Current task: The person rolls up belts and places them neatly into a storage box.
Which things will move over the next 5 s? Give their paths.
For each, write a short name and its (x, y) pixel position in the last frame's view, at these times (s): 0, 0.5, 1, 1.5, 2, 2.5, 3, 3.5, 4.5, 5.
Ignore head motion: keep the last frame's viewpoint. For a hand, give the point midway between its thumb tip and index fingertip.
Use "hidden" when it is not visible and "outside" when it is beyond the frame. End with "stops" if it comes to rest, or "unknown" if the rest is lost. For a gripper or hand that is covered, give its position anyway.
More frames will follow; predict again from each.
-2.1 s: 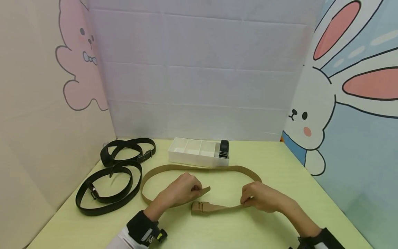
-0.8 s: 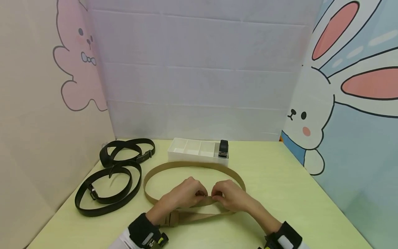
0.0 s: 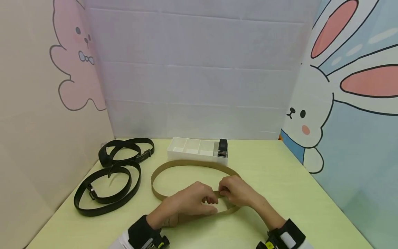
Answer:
tan canvas belt: (194, 163) (193, 163) (192, 163) (191, 162) (192, 163) (195, 162) (196, 163) (196, 162) (218, 168) (218, 167)
left hand: (216, 209) (208, 215) (196, 201) (202, 207) (202, 206) (186, 199) (172, 182) (149, 176) (195, 171) (206, 189)
right hand: (221, 193) (218, 196) (215, 200) (215, 200) (215, 201) (220, 200) (220, 199) (220, 200) (221, 209) (220, 209)

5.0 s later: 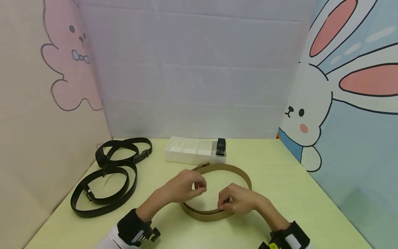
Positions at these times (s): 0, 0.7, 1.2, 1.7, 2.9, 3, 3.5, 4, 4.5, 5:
tan canvas belt: (216, 167) (215, 167) (211, 166) (207, 167) (207, 170) (207, 170) (209, 173) (209, 173) (210, 178) (212, 177)
left hand: (204, 190) (219, 217) (202, 210) (190, 203) (203, 210) (208, 212) (191, 202) (209, 210) (192, 202) (208, 214)

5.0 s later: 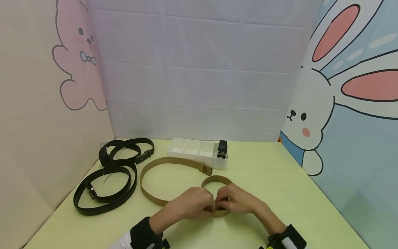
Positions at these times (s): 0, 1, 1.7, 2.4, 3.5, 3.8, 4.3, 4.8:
tan canvas belt: (213, 178) (172, 160) stops
left hand: (209, 215) (196, 199) (205, 205) (206, 206) (203, 205) (212, 210) (209, 207) (210, 208)

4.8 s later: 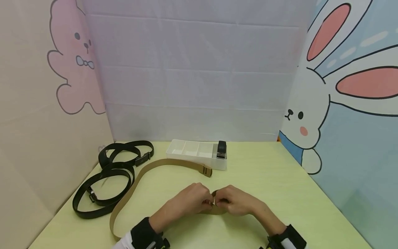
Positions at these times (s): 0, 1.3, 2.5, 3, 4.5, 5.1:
left hand: (210, 208) (208, 208) (212, 206) (196, 210) (200, 202) (203, 178)

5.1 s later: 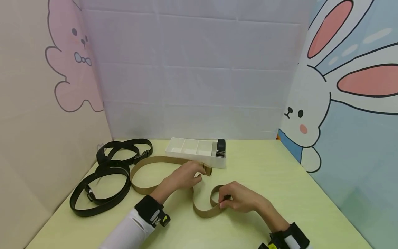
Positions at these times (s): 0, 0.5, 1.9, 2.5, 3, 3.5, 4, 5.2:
tan canvas belt: (162, 159) (160, 159) (167, 162) (170, 164) (170, 164) (173, 167) (174, 167) (177, 168)
left hand: (202, 177) (203, 169) (213, 180) (216, 181) (206, 176) (217, 182) (209, 178) (217, 208)

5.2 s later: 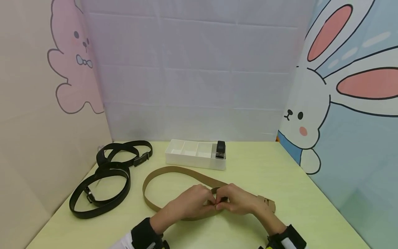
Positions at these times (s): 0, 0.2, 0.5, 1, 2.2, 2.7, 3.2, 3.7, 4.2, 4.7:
tan canvas belt: (177, 169) (177, 169) (177, 169) (177, 169) (183, 169) (188, 168) (191, 169) (206, 170) (213, 168) (214, 167)
left hand: (217, 210) (216, 210) (213, 208) (209, 209) (206, 208) (203, 206) (200, 205) (198, 201) (200, 193) (211, 200)
right hand: (215, 208) (215, 208) (215, 207) (216, 201) (236, 197) (237, 202) (236, 211) (248, 205) (230, 219) (214, 211)

